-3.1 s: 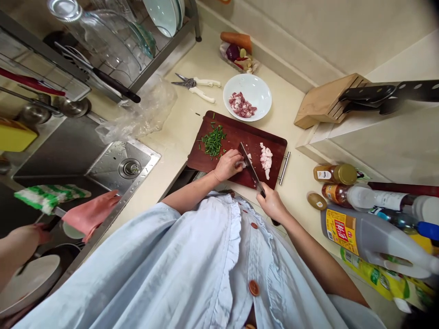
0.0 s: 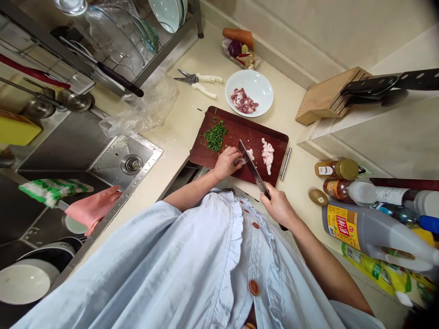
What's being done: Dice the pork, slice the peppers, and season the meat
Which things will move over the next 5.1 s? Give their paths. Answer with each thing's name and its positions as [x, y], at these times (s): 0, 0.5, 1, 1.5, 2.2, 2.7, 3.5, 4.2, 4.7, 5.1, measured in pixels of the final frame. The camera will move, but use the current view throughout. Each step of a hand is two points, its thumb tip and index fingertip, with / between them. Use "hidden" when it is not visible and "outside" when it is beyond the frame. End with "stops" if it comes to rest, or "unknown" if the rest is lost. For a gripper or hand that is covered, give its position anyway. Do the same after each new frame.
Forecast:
cleaver with black handle: [254, 170] [246, 157] [255, 163] [253, 168] [250, 168] [268, 155] [276, 157] [256, 171] [249, 165] [255, 169]
chunk of pork fat: [241, 161] [242, 161] [241, 159] [242, 162] [242, 160] [230, 150] stops
left hand: [242, 161]/[242, 159] [241, 160]/[241, 159] [243, 160]/[240, 160] [243, 160]/[242, 159] [240, 160]/[239, 161] [237, 151]/[234, 154] [252, 153]/[255, 153] [242, 162]/[243, 164] stops
right hand: [262, 195]/[257, 186] [255, 182]/[251, 178] [262, 188]/[258, 179] [260, 190]/[255, 185] [256, 186]/[252, 178] [265, 182]/[267, 179] [268, 181]/[275, 181] [261, 195]/[257, 189] [256, 191]/[252, 185] [259, 196]/[257, 192]

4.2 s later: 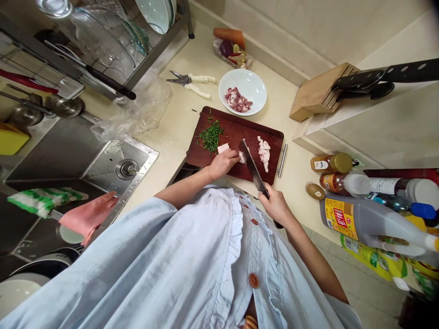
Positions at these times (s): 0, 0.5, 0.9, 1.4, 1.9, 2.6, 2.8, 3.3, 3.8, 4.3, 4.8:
cleaver with black handle: [253, 169] [246, 163] [252, 167] [273, 165] [283, 166] [287, 166] [295, 169] [296, 172] [287, 170] [270, 166] [262, 165]
chunk of pork fat: [224, 148] [224, 148] [224, 148] [224, 148] [224, 148] [224, 148] [224, 148] [224, 148] [225, 150] [227, 152] [238, 154]
strips of pork fat: [242, 157] [244, 154] [244, 154] [245, 153] [262, 151] hidden hidden hidden hidden hidden hidden
left hand: [239, 160]/[239, 163] [240, 159]/[239, 163] [238, 159]/[238, 163] [238, 155]/[250, 146] [257, 151]/[265, 144] [258, 146]/[261, 148] [268, 162]/[268, 164] [258, 154]/[265, 139] [261, 137]/[267, 141] [222, 153]/[227, 147] [238, 159]/[241, 152]
right hand: [259, 192]/[255, 187] [254, 188]/[250, 183] [257, 193]/[255, 190] [269, 192]/[271, 189] [275, 193]/[278, 192] [278, 192]/[281, 190] [283, 195]/[287, 194] [285, 197]/[287, 196] [280, 195]/[280, 190] [269, 190]/[268, 187] [262, 189]/[261, 187]

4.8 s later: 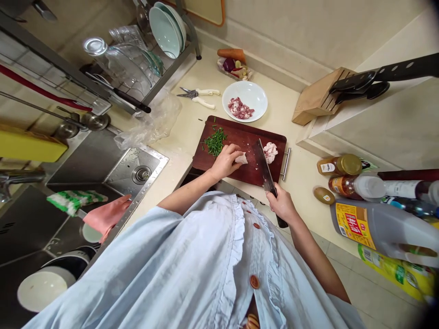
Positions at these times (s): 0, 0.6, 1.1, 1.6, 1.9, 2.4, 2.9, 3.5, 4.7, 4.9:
cleaver with black handle: [265, 168] [255, 174] [247, 163] [249, 165] [245, 157] [250, 170] [253, 172] [253, 171] [254, 166] [253, 172]
right hand: [266, 192]/[265, 190] [265, 200]/[262, 190] [259, 187]/[256, 179] [257, 184]/[253, 178] [254, 181]/[251, 175] [259, 190]/[256, 182] [263, 196]/[259, 188] [259, 187]/[254, 181] [262, 190]/[258, 183] [262, 197]/[257, 191]

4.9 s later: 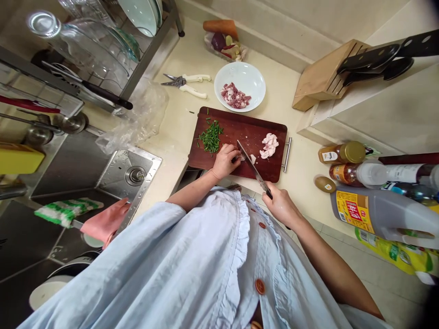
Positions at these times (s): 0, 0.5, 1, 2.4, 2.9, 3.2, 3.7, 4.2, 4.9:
cleaver with black handle: [254, 168] [251, 165] [240, 148] [251, 168] [242, 152] [249, 164] stops
right hand: [264, 193]/[258, 187] [258, 184]/[254, 177] [253, 177]/[250, 171] [258, 184]/[253, 178] [254, 180]/[251, 173] [258, 185]/[254, 178] [263, 192]/[259, 190] [255, 182]/[250, 176] [254, 181]/[249, 174]

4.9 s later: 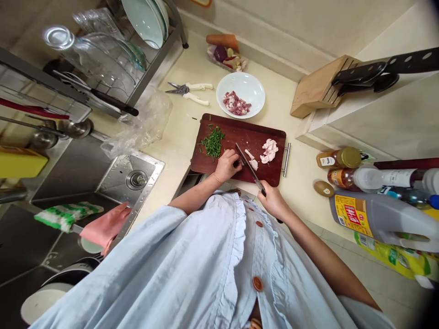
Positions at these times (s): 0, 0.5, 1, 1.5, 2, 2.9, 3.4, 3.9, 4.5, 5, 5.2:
cleaver with black handle: [250, 168] [251, 163] [255, 162] [254, 169] [253, 170] [250, 165] [240, 148] [246, 160] [252, 173] [250, 172] [247, 160]
right hand: [255, 184]/[250, 177] [262, 187]/[258, 186] [262, 184]/[259, 181] [262, 194]/[258, 188] [260, 194]/[257, 192] [255, 183]/[252, 181] [250, 176]/[247, 172] unknown

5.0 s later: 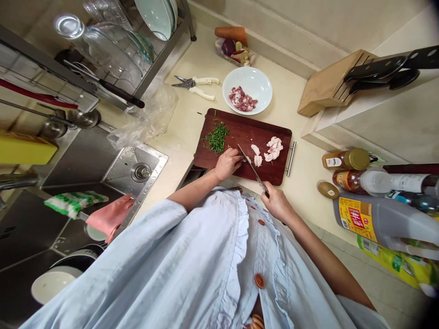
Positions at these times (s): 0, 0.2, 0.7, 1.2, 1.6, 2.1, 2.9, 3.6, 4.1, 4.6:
cleaver with black handle: [253, 170] [251, 158] [277, 151] [255, 171] [265, 161] [271, 158] [257, 167] [260, 161] [261, 170] [270, 174]
chunk of pork fat: [243, 159] [243, 158] [238, 144] [231, 124] [247, 155] [247, 154] [246, 156] [244, 153] [246, 157] [247, 160]
left hand: [241, 160]/[243, 161] [242, 159]/[242, 161] [258, 148]/[257, 151] [233, 124]/[231, 123] [242, 153]/[247, 157] [240, 138]/[240, 141] [244, 156]/[245, 158] [240, 146]/[240, 146] [263, 157]/[269, 156] [254, 146]/[258, 149]
right hand: [261, 189]/[256, 183] [261, 184]/[257, 181] [278, 180]/[275, 174] [268, 193]/[264, 192] [272, 187]/[273, 185] [273, 186]/[275, 185] [266, 188]/[261, 183] [270, 183]/[267, 174] [276, 183]/[269, 167] [293, 201]/[287, 188]

